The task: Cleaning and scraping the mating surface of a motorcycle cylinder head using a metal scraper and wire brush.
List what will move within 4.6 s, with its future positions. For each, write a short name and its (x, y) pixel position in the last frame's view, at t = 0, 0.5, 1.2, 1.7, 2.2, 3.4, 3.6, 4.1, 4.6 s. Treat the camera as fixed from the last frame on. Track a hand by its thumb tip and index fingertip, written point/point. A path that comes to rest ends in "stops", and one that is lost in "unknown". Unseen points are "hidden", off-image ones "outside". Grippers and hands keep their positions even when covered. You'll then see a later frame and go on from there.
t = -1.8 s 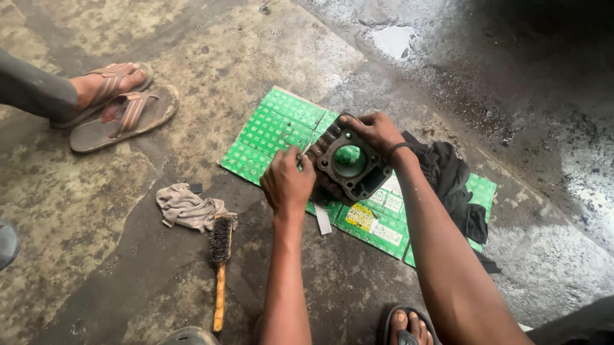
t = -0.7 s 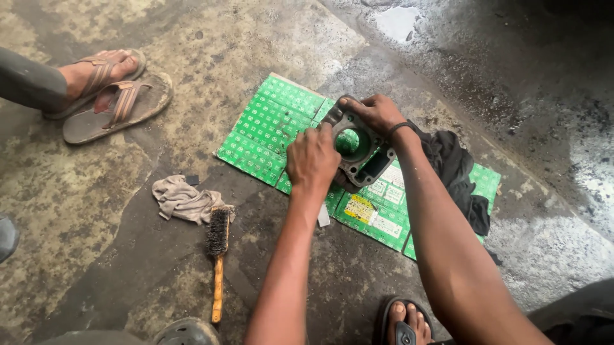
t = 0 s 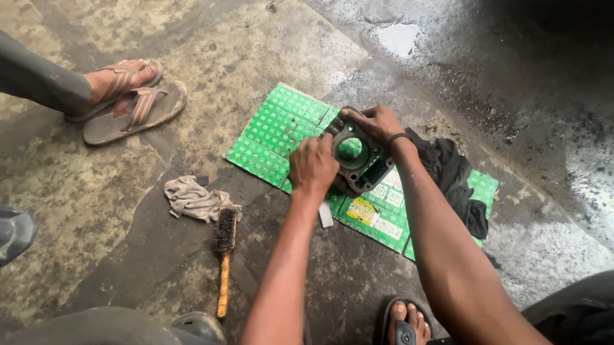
finned metal engine cylinder block: (354, 152) (353, 154) (352, 156) (355, 158) (352, 157) (344, 146) (343, 144) stops
small dark-handled screwdriver: hidden hidden hidden hidden hidden (298, 115) (308, 119) (301, 122) (311, 116)
left hand: (323, 149)/(326, 144) (322, 151)/(326, 148) (325, 149)/(326, 148) (326, 150)/(330, 145) (266, 139)/(263, 142) (307, 114)/(298, 103) (315, 123)/(313, 120) (309, 127)/(310, 127) (310, 110)/(302, 104)
right hand: (344, 113)/(358, 127) (342, 116)/(356, 128) (343, 120)/(357, 129) (344, 122)/(358, 130) (346, 120)/(361, 131) (337, 105)/(361, 123) (331, 104)/(357, 118) (325, 102)/(351, 111) (329, 100)/(355, 114)

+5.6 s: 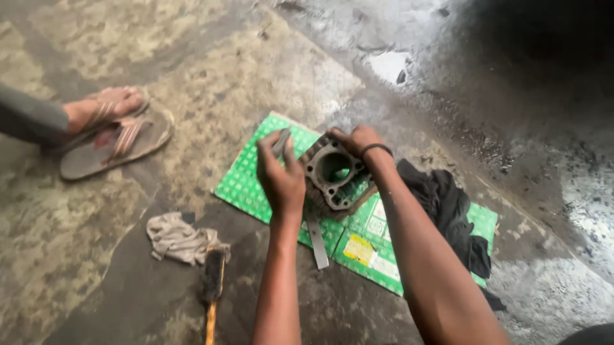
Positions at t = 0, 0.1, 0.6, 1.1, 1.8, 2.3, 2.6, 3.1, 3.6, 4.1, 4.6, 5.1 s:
finned metal engine cylinder block: (337, 172) (333, 168) (323, 176) (341, 172) (338, 177) (349, 172) (356, 171) (350, 173) (353, 173) (346, 173) (348, 174) (349, 182)
small dark-handled screwdriver: (282, 141) (291, 145) (284, 161) (305, 155) (282, 143) (292, 148) (328, 134) (247, 153) (300, 182) (290, 190) (313, 183) (281, 173)
left hand: (288, 136)/(281, 136) (299, 144)/(294, 143) (290, 154)/(283, 154) (308, 155)/(304, 152) (287, 136)/(280, 135) (303, 150)/(299, 147) (336, 132)/(326, 122) (251, 153)/(240, 152) (299, 188)/(298, 169) (296, 182)/(300, 175) (307, 182)/(306, 180) (283, 168)/(271, 167)
right hand: (329, 132)/(355, 140) (322, 127)/(345, 140) (300, 138)/(328, 138) (326, 131)/(350, 147) (324, 136)/(353, 136) (346, 127)/(364, 153) (348, 126)/(368, 155) (352, 126)/(366, 155) (352, 128)/(358, 136) (337, 142)/(361, 138) (337, 143)/(364, 139) (338, 148)/(357, 142)

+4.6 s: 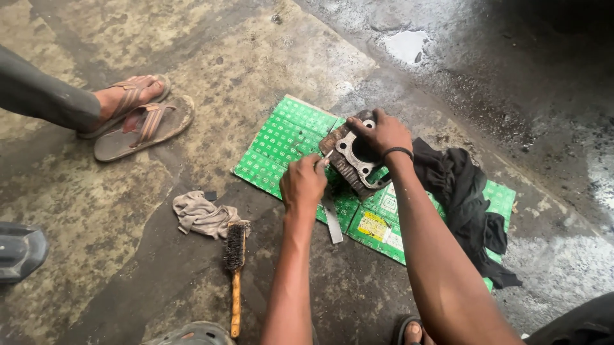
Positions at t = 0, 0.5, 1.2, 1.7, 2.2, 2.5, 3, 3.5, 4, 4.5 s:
finned metal engine cylinder block: (359, 153) (360, 161) (363, 155) (359, 154) (362, 150) (363, 147) (367, 145) (368, 147) (371, 150) (365, 147)
small dark-handled screwdriver: (323, 161) (293, 151) (335, 176) (347, 190) (313, 178) (333, 182) (351, 193) (305, 196) (285, 211) (285, 211)
flat metal scraper blade: (332, 219) (332, 219) (332, 219) (332, 219) (332, 219) (332, 219) (332, 219) (332, 219) (345, 239) (311, 176)
left hand: (319, 161)/(318, 159) (295, 148)/(284, 147) (335, 173)/(330, 177) (354, 188)/(345, 193) (315, 173)/(310, 179) (333, 178)/(325, 188) (350, 197)/(341, 189) (304, 198)/(295, 193) (331, 216)/(323, 208) (318, 171)/(313, 167)
right hand: (348, 122)/(375, 118) (349, 128)/(368, 122) (351, 122)/(377, 117) (349, 122)/(376, 118) (379, 117)/(387, 131) (384, 118)/(373, 129) (402, 140)/(390, 150) (386, 139)/(403, 133) (386, 151)/(397, 159) (400, 152)/(404, 163)

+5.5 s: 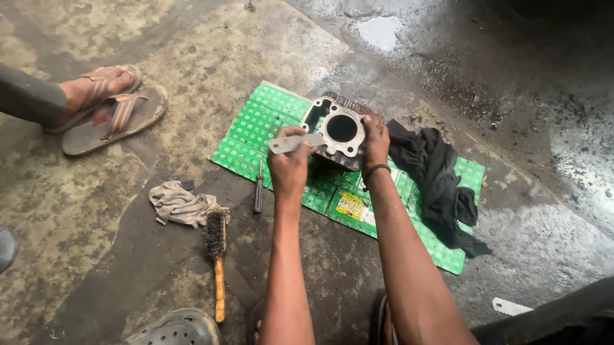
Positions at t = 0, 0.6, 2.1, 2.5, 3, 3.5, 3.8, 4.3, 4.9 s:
flat metal scraper blade: (296, 143) (298, 154) (315, 144) (313, 147) (312, 149) (304, 144) (316, 147) (322, 149) (316, 147)
left hand: (303, 141)/(304, 133) (297, 152)/(299, 141) (316, 162)/(315, 163) (311, 163)/(306, 164) (306, 167)/(306, 175) (296, 161)/(292, 163) (305, 168)/(313, 152) (315, 165)/(316, 154) (313, 165)/(307, 162)

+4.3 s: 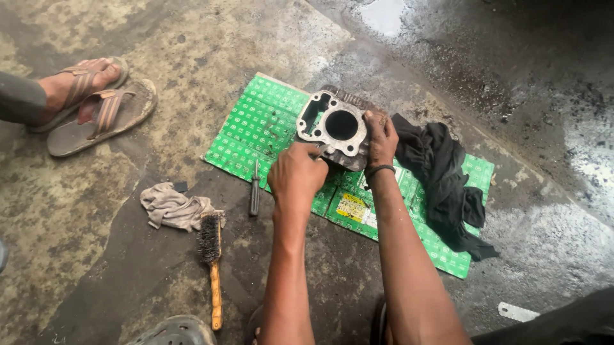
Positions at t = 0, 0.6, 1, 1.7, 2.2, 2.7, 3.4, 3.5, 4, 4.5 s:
left hand: (314, 162)/(315, 149) (312, 163)/(305, 158) (311, 165)/(309, 149) (317, 171)/(311, 160) (327, 168)/(321, 159) (326, 160)/(328, 165) (320, 162)/(320, 160) (323, 163)/(321, 161) (322, 168)/(317, 159) (316, 169)/(315, 164)

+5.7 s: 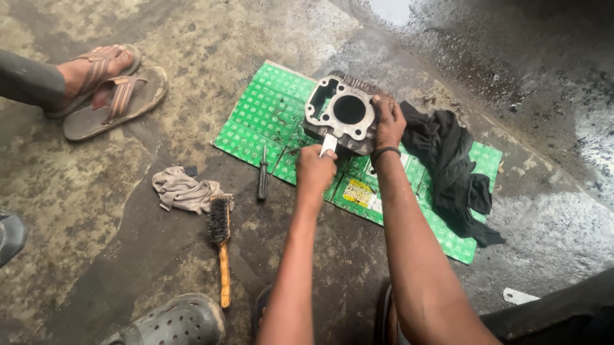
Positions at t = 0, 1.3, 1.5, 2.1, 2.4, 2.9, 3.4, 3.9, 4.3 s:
flat metal scraper blade: (328, 146) (329, 135) (327, 134) (324, 132) (312, 137) (325, 139) stops
left hand: (329, 153)/(331, 158) (327, 147)/(326, 151) (328, 148)/(327, 152) (326, 144)/(325, 151) (312, 152)/(311, 153) (323, 152)/(322, 155) (328, 148)/(326, 154) (326, 152)/(323, 151) (323, 148)/(320, 147)
right hand: (378, 99)/(376, 101) (374, 101)/(375, 103) (367, 99)/(374, 100) (355, 104)/(375, 99) stops

